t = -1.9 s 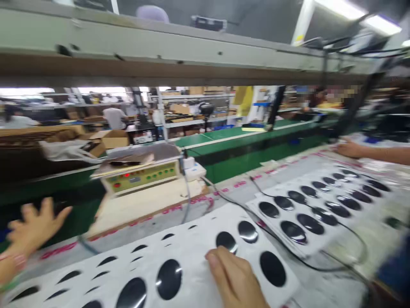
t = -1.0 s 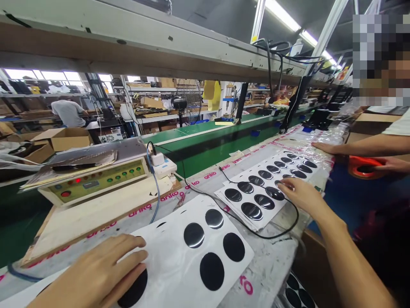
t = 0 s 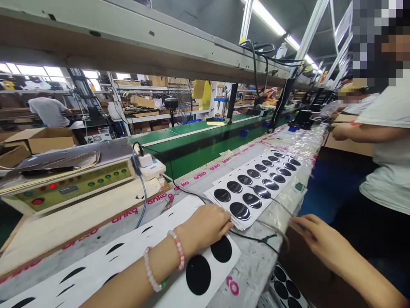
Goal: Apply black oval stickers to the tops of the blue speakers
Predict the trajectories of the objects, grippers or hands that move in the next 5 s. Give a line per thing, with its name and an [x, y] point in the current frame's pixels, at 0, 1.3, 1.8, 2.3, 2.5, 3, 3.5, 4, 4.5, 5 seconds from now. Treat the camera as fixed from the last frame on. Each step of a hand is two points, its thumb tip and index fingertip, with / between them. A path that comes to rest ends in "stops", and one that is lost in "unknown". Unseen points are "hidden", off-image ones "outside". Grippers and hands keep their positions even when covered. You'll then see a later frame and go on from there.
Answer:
full sheet of black oval stickers: [258, 184] hidden hidden [148, 305] outside outside outside outside outside outside
partly used sheet of black oval stickers: [131, 275] [93, 306] [116, 303] outside stops
left hand: [231, 225]/[226, 226] outside/[146, 307] outside outside outside outside outside outside outside unknown

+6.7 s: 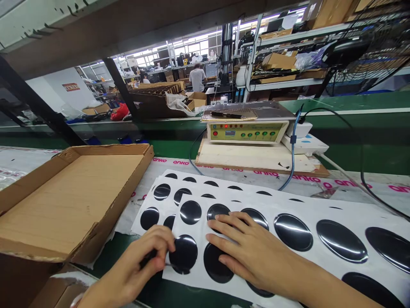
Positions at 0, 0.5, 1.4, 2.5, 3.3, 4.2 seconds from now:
full sheet of black oval stickers: [288, 257] [301, 263] [298, 261] [298, 262] [288, 265] [277, 249]
left hand: [157, 249]/[156, 261] [208, 213]/[229, 210] [223, 213]/[222, 212] [196, 216]/[191, 220] [196, 224]/[194, 229] [198, 236]/[210, 227]
right hand: [219, 253]/[207, 238] [256, 235]/[240, 228] [247, 236]/[234, 227] [247, 238]/[233, 228] [233, 243]/[221, 233] [252, 258]/[231, 245]

